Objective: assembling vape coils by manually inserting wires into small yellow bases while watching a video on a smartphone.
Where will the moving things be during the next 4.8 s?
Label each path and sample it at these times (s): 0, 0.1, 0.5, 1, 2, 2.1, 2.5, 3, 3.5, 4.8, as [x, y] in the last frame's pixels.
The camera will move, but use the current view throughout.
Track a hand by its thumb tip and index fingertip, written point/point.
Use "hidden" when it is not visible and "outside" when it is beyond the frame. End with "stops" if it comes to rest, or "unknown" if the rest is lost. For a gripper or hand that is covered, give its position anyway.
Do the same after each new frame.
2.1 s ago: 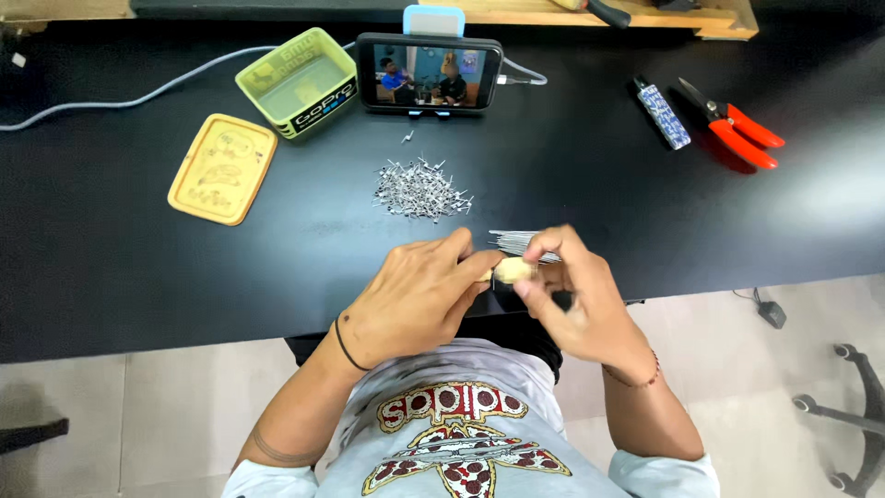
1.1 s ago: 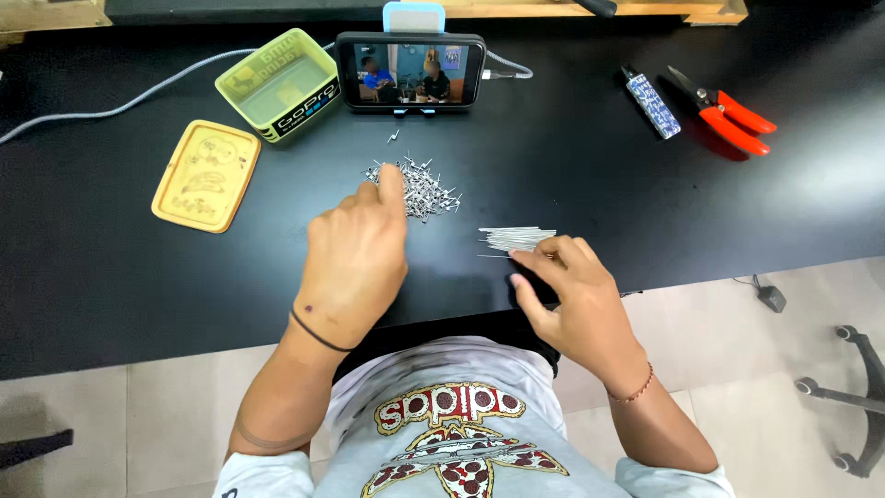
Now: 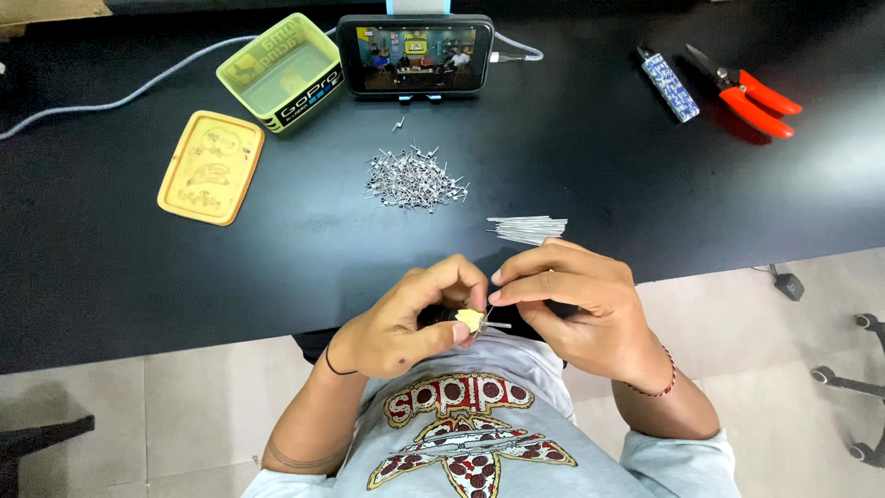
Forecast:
black coil jig with yellow tape and metal rod: [469, 320] [469, 320] [468, 316] [454, 274] [481, 277] [472, 272] [478, 272] [472, 264] [470, 260] [416, 236]
yellow-taped cylindrical winding tool: hidden hidden hidden [519, 257] [513, 269] [504, 265] [505, 263] [504, 254] [507, 252] [569, 258]
thin silver wire piece: [488, 311] [487, 312] [485, 312] [480, 278] [482, 281] [483, 282] [483, 275] [483, 268] [484, 257] hidden
left hand: [471, 329]/[480, 311] [471, 326]/[480, 311] [472, 323]/[481, 304] [468, 289]/[475, 266] [472, 285]/[502, 258] [465, 279]/[488, 259] [473, 277]/[497, 256] [469, 267]/[489, 251] [474, 270]/[466, 258] [445, 254]/[418, 221]
right hand: [511, 285]/[495, 303] [512, 288]/[496, 306] [509, 284]/[492, 302] [533, 272]/[526, 259] [523, 234]/[520, 275] [503, 284]/[515, 259] [514, 238]/[503, 237] [513, 260]/[518, 243] [510, 253]/[509, 236] [542, 249]/[540, 250]

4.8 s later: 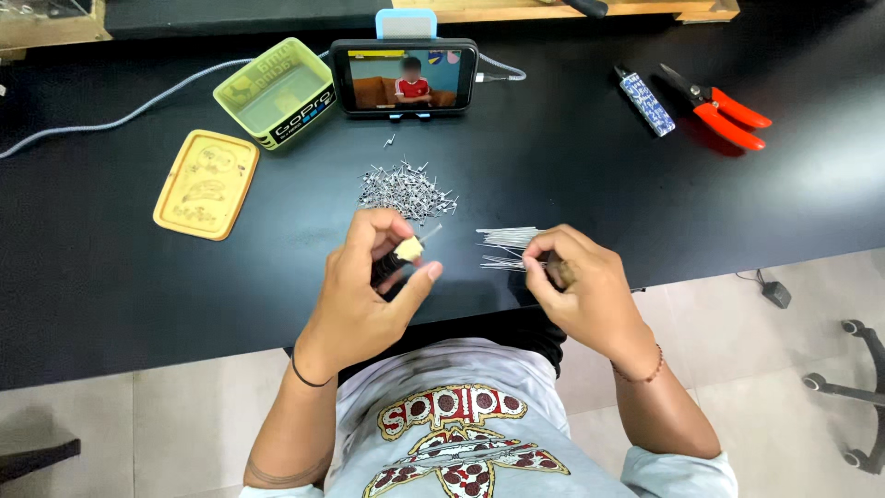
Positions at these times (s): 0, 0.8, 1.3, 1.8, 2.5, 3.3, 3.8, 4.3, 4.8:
black coil jig with yellow tape and metal rod: [408, 250] [472, 328] [457, 288] [458, 282] [479, 292] [468, 278] [468, 271] [418, 230] [389, 209]
yellow-taped cylindrical winding tool: [556, 270] [553, 291] [552, 308] [512, 271] [511, 285] [502, 274] [501, 265] [550, 247] hidden
thin silver wire piece: [513, 253] [488, 321] [475, 289] [478, 282] [484, 259] [483, 274] [482, 265] hidden hidden
left hand: [437, 268]/[410, 237] [473, 332]/[481, 320] [470, 295]/[480, 277] [471, 297]/[474, 275] [470, 298]/[497, 274] [470, 282]/[474, 270] [472, 269]/[463, 266] [434, 256]/[411, 202] [412, 226]/[386, 189]
right hand: [530, 261]/[528, 263] [512, 302]/[495, 314] [500, 309]/[484, 304] [516, 289]/[515, 255] [522, 245]/[528, 299] [507, 254]/[512, 278] [513, 242]/[518, 286] [546, 244]/[520, 228] [520, 259]/[518, 259]

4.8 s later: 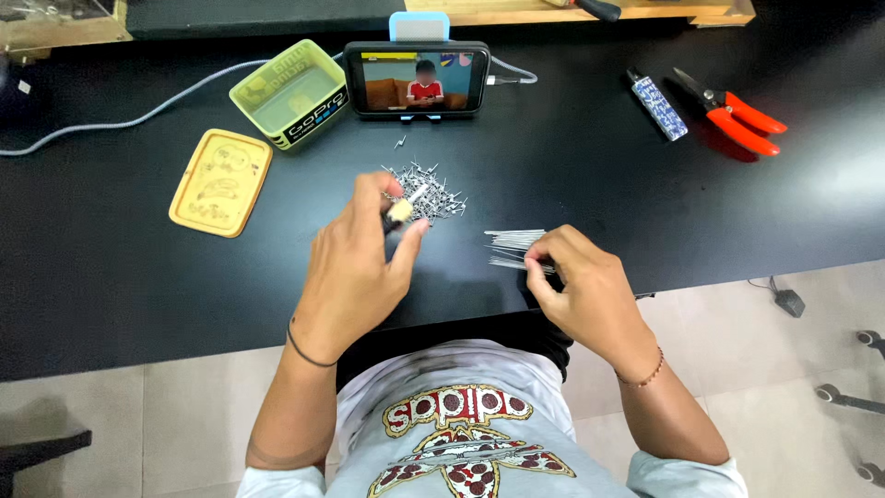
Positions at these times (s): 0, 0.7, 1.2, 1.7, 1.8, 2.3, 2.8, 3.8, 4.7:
black coil jig with yellow tape and metal rod: [400, 210] [477, 330] [466, 292] [465, 283] [467, 282] [474, 286] [474, 282] [472, 271] [376, 211]
yellow-taped cylindrical winding tool: hidden hidden [559, 313] [529, 270] [526, 271] [512, 280] [510, 278] [507, 265] [549, 200]
thin silver wire piece: hidden [495, 322] [484, 295] [488, 285] [490, 285] [489, 313] [488, 303] [487, 267] hidden
left hand: [423, 228]/[397, 191] [482, 335]/[488, 324] [475, 300]/[485, 284] [476, 300]/[483, 277] [477, 297]/[484, 274] [481, 298]/[485, 274] [478, 294]/[489, 266] [477, 276]/[474, 262] [401, 238]/[370, 187]
right hand: [530, 262]/[527, 262] [519, 295]/[501, 312] [508, 309]/[493, 310] [520, 287]/[528, 261] [528, 284]/[523, 256] [513, 289]/[518, 267] [518, 285]/[519, 266] [516, 257]/[516, 270] [523, 192]/[509, 174]

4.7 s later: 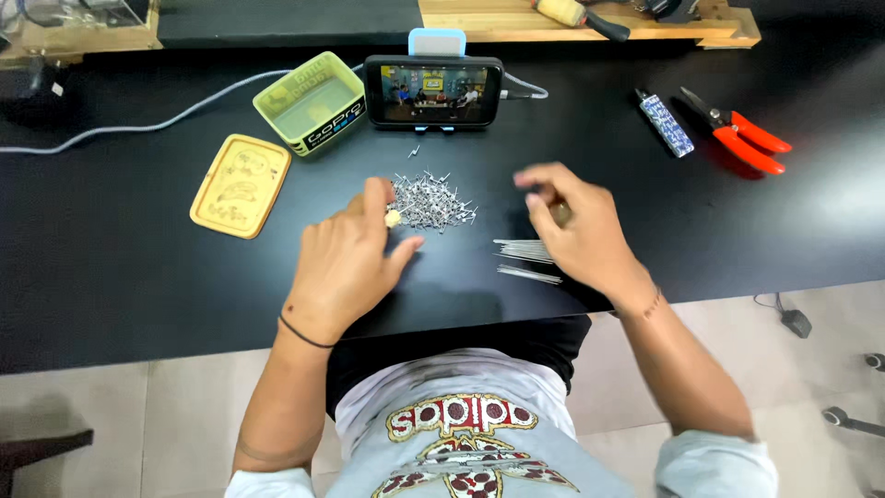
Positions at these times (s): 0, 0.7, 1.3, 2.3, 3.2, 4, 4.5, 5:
black coil jig with yellow tape and metal rod: [391, 219] [373, 232] [372, 237] [372, 241] stops
left hand: [414, 245]/[386, 195] [393, 245]/[369, 212] [389, 245]/[368, 213] [387, 248]/[368, 222] stops
right hand: [534, 204]/[520, 186] [511, 145]/[470, 102] [507, 145]/[471, 92] [499, 151]/[477, 124] [497, 153]/[464, 113] stops

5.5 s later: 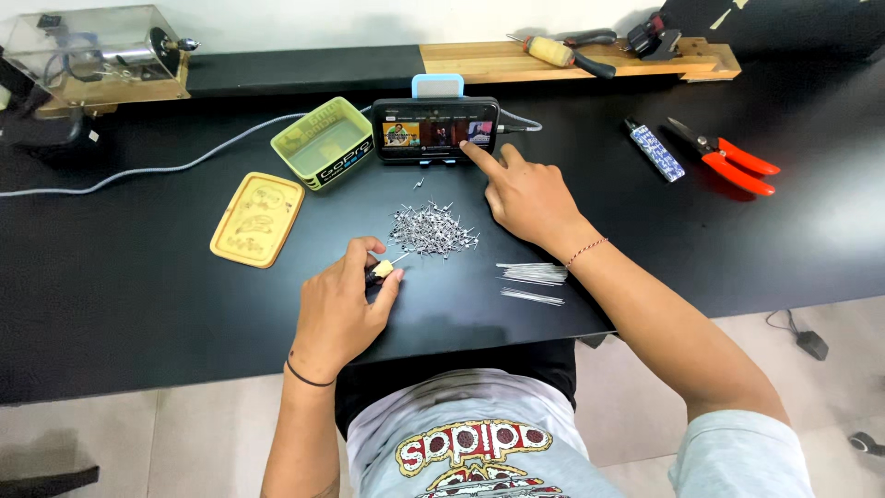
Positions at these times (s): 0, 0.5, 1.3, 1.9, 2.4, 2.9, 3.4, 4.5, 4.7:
right hand: [497, 181]/[464, 144] [498, 181]/[457, 141] [497, 180]/[463, 143] [497, 181]/[466, 142] [496, 181]/[465, 143] [496, 181]/[464, 141] [494, 181]/[467, 142] [496, 185]/[479, 147] [539, 263]/[539, 263]

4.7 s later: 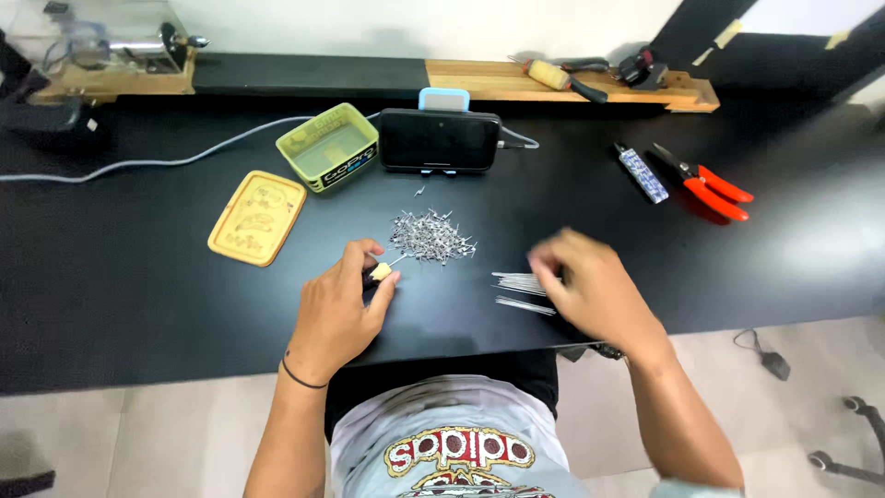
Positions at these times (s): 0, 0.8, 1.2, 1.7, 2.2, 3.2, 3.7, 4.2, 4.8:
black coil jig with yellow tape and metal rod: [379, 271] [361, 263] [461, 352] [469, 365] [455, 319] [472, 317] [469, 316] stops
yellow-taped cylindrical winding tool: hidden hidden [575, 334] [556, 348] [537, 334] [503, 310] stops
thin silver wire piece: hidden hidden [511, 313] [487, 355] [472, 321] [486, 330] [485, 336] [482, 309] [483, 304]
left hand: [394, 276]/[377, 254] [370, 269]/[354, 249] [462, 363]/[472, 336] [471, 367]/[479, 359] [464, 323]/[474, 308] [484, 329]/[483, 306] [473, 323]/[482, 301] [469, 319]/[477, 299] [474, 309]/[467, 304]
right hand: [535, 270]/[535, 270] [545, 302]/[543, 305] [525, 322]/[513, 314] [513, 331]/[497, 345] [499, 348]/[480, 328] [508, 312]/[510, 304] [508, 317]/[508, 298] [501, 301]/[506, 308] [509, 276]/[516, 327]

